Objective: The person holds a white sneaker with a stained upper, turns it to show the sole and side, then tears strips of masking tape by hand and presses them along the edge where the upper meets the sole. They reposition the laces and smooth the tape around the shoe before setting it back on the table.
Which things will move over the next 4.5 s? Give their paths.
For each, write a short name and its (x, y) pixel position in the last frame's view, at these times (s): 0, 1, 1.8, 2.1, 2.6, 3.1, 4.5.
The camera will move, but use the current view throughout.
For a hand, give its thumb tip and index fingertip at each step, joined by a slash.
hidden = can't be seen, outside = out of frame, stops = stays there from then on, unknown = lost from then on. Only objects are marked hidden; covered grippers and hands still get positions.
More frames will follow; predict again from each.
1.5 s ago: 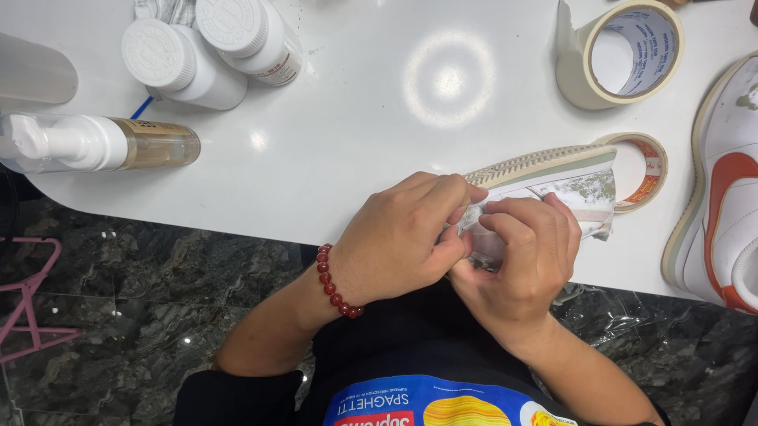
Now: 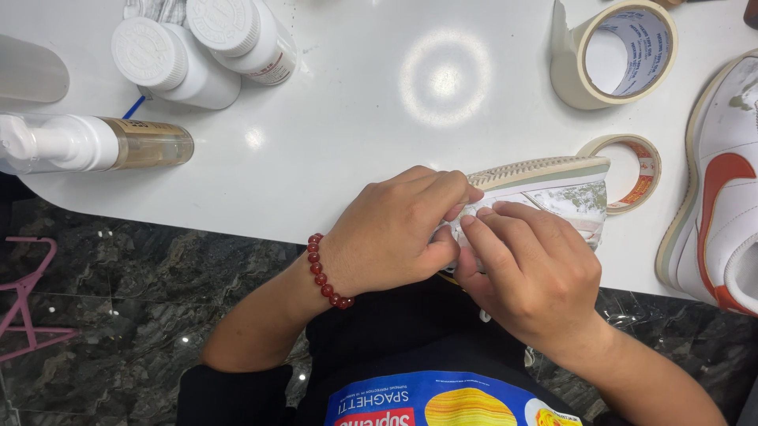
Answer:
white sneaker with stained upper and orange swoosh: (503, 199) (491, 228) (462, 187) (475, 161) (476, 187) (483, 187) (483, 193)
left hand: (447, 228)/(471, 200) (449, 237)/(470, 205) (465, 292)/(441, 215) (454, 271)/(398, 189) (439, 274)/(407, 255) (449, 293)/(430, 271) (439, 279)/(417, 262)
right hand: (463, 244)/(469, 217) (490, 283)/(505, 227) (469, 271)/(517, 226) (445, 300)/(479, 250) (483, 220)/(494, 211) (475, 227)/(487, 217) (470, 225)/(489, 221)

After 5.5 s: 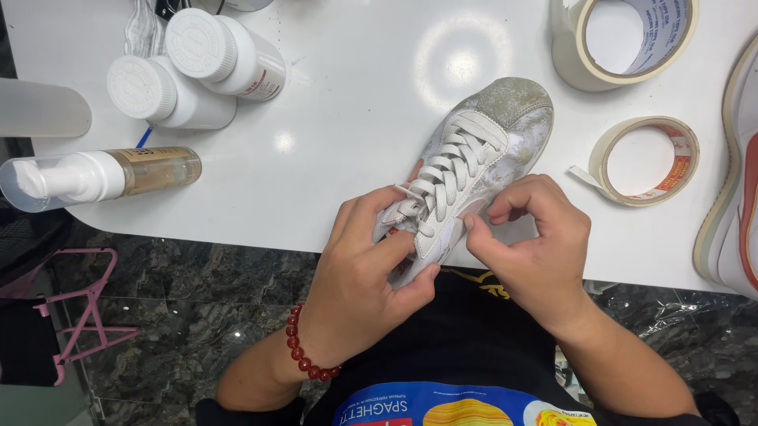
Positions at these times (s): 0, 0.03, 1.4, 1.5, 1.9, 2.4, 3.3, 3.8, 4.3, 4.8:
white sneaker with stained upper and orange swoosh: (469, 178) (470, 178) (465, 175) (462, 175) (456, 175) (452, 176) (449, 178) (446, 183) (457, 198) (475, 187)
left hand: (431, 272)/(412, 247) (431, 273)/(412, 247) (420, 260)/(409, 223) (417, 258)/(411, 219) (412, 256)/(402, 223) (411, 257)/(400, 224) (405, 256)/(399, 223) (403, 261)/(402, 227) (422, 266)/(415, 221) (443, 251)/(440, 221)
right hand: (470, 214)/(495, 212) (470, 215)/(495, 212) (475, 222)/(460, 206) (479, 229)/(455, 208) (472, 235)/(447, 217) (474, 236)/(445, 217) (468, 236)/(438, 221) (488, 190)/(449, 196) (464, 226)/(454, 202) (461, 216)/(477, 197)

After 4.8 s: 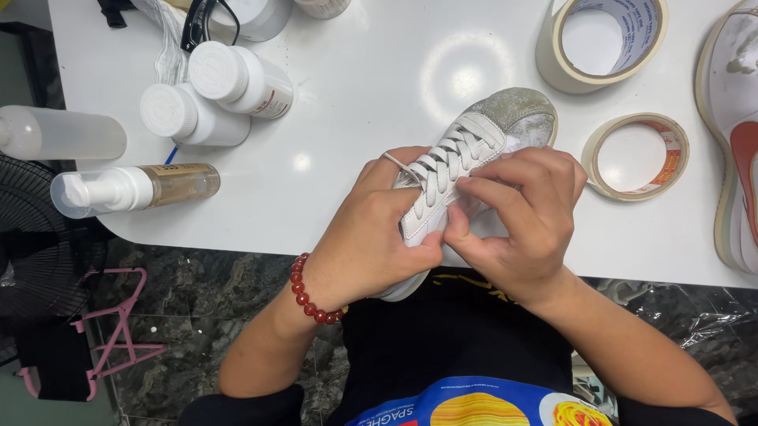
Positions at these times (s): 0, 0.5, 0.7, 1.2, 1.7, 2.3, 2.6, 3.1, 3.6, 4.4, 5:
white sneaker with stained upper and orange swoosh: (462, 178) (469, 176) (470, 175) (489, 183) (499, 192) (495, 189) (492, 190) (482, 190) (486, 199) (476, 216) (463, 229)
left hand: (437, 239)/(434, 213) (443, 246)/(446, 211) (443, 247)/(439, 218) (448, 278)/(427, 256) (453, 289)/(440, 272) (460, 290)/(431, 287) (458, 290)/(428, 291) (454, 291)/(434, 284) (447, 284)/(443, 249) (424, 286)/(448, 247) (403, 263)/(441, 241)
right hand: (452, 207)/(463, 185) (453, 205)/(474, 186) (454, 207)/(477, 188) (459, 258)/(468, 250) (458, 269)/(464, 272) (465, 263)/(479, 254) (469, 264)/(487, 245) (471, 259)/(500, 233) (474, 263)/(508, 238) (452, 318)/(447, 261) (453, 322)/(453, 263)

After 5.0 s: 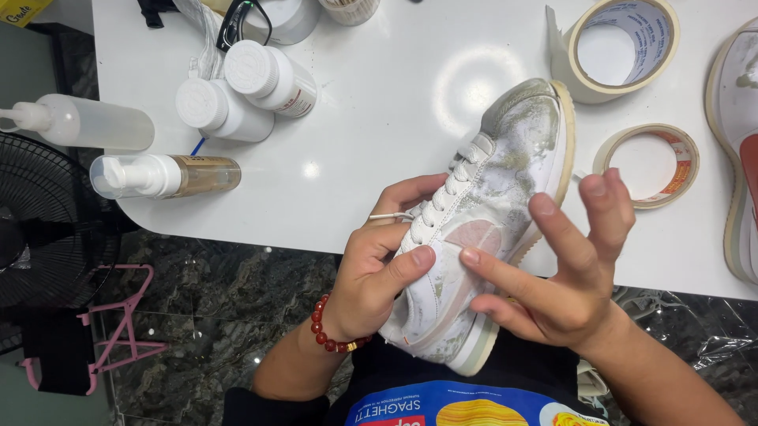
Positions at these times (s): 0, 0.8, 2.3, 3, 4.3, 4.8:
white sneaker with stained upper and orange swoosh: (480, 225) (484, 207) (490, 200) (482, 193) (492, 200) (486, 218)
left hand: (422, 253)/(457, 237) (448, 275)/(463, 244) (471, 294)/(473, 250) (464, 292)/(465, 252) (478, 305)/(461, 275) (465, 310)/(456, 267)
right hand: (465, 316)/(467, 259) (482, 265)/(535, 189) (491, 272)/(540, 196) (477, 256)/(580, 186) (474, 258)/(524, 226) (485, 267)/(514, 241)

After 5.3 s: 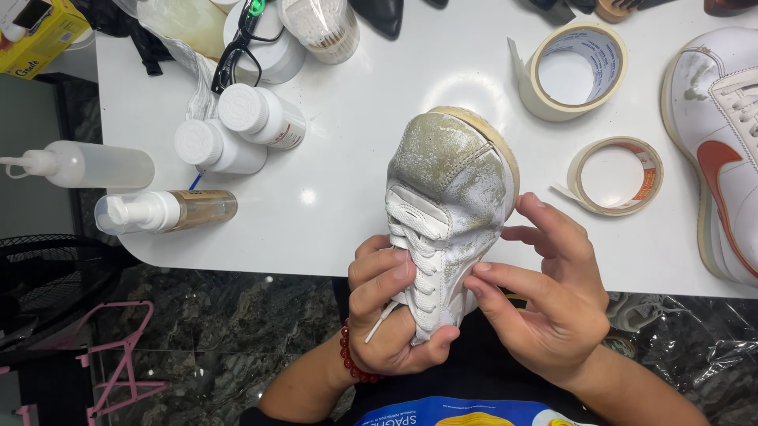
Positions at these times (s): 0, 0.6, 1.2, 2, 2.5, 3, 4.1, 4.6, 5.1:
white sneaker with stained upper and orange swoosh: (450, 222) (447, 224) (444, 226) (452, 244) (454, 246) (458, 247) (458, 252) (457, 254) (449, 246)
left hand: (460, 337)/(428, 310) (465, 330)/(424, 315) (466, 336)/(417, 324) (463, 338)/(416, 321) (464, 337)/(421, 319) (462, 335)/(430, 315) (457, 336)/(422, 309) (464, 333)/(428, 303) (468, 323)/(425, 299)
right hand: (467, 279)/(481, 261) (467, 274)/(478, 259) (470, 277)/(475, 260) (468, 283)/(457, 278) (462, 293)/(456, 295) (464, 296)/(458, 300) (478, 288)/(458, 287) (466, 290)/(458, 293) (474, 268)/(469, 258)

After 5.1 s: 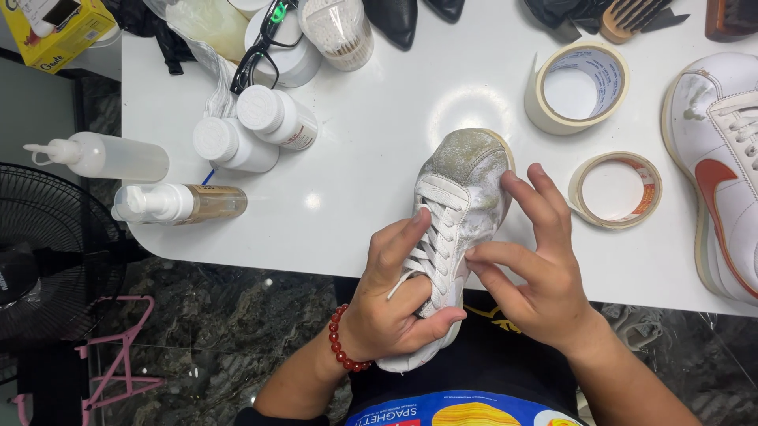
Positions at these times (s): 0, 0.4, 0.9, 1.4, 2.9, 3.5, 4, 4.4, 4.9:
white sneaker with stained upper and orange swoosh: (452, 243) (439, 236) (442, 238) (463, 225) (466, 189) (457, 176) (462, 171) stops
thin tape roll with orange core: (615, 189) (615, 189) (615, 189) (615, 189) (615, 189) (615, 189) (625, 182) (621, 181) (624, 175)
left hand: (467, 316)/(427, 293) (468, 288)/(434, 268) (425, 265)/(400, 216) (418, 242)/(373, 165) (446, 208)/(402, 134) (437, 202)/(413, 123) (441, 194)/(414, 126) (444, 195)/(414, 126) (448, 193)/(415, 129)
right hand: (475, 266)/(471, 255) (464, 254)/(467, 227) (466, 290)/(478, 214) (497, 244)/(504, 197) (510, 309)/(555, 263) (603, 231)/(638, 191) (580, 209)/(602, 186) (569, 214)/(576, 191) (579, 212)/(574, 194)

